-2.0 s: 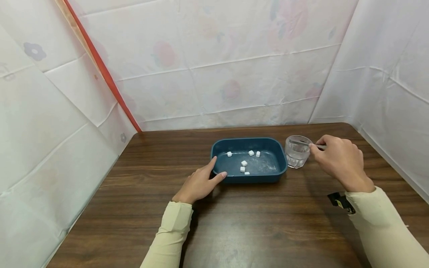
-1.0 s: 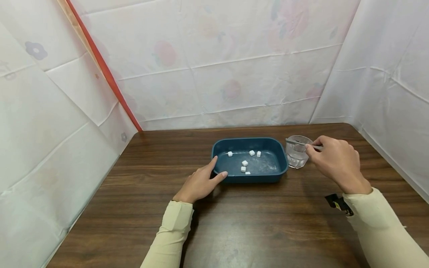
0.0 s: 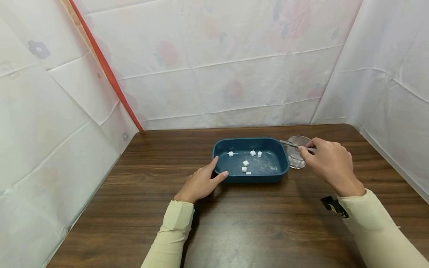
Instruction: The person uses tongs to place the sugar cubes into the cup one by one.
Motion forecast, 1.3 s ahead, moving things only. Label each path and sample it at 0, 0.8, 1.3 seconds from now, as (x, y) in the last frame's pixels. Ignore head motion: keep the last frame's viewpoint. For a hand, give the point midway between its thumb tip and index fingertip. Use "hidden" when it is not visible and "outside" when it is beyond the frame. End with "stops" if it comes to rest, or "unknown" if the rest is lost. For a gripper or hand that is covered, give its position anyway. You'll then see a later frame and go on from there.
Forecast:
metal tongs: (300, 147) (284, 154) (279, 155)
right hand: (300, 149) (282, 158) (276, 157)

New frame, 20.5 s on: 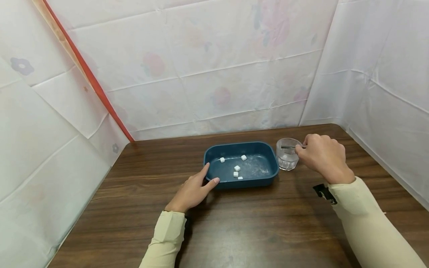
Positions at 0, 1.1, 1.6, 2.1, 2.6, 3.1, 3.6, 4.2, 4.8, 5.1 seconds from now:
metal tongs: (297, 147) (295, 146) (293, 145) (290, 146) (286, 146) (275, 153) (266, 160) (262, 163) (256, 168) (254, 170)
right hand: (303, 152) (300, 152) (296, 152) (293, 152) (287, 149) (278, 158) (266, 163) (262, 165) (255, 171) (253, 174)

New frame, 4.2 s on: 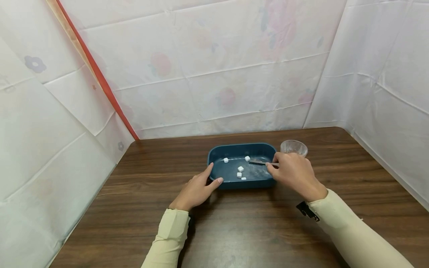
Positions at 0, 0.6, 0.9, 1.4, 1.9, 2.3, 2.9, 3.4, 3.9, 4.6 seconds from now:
metal tongs: (266, 164) (260, 169) (258, 171) (253, 174) stops
right hand: (266, 166) (259, 172) (257, 174) (253, 177) (251, 177) (254, 177) (251, 178) (253, 179) stops

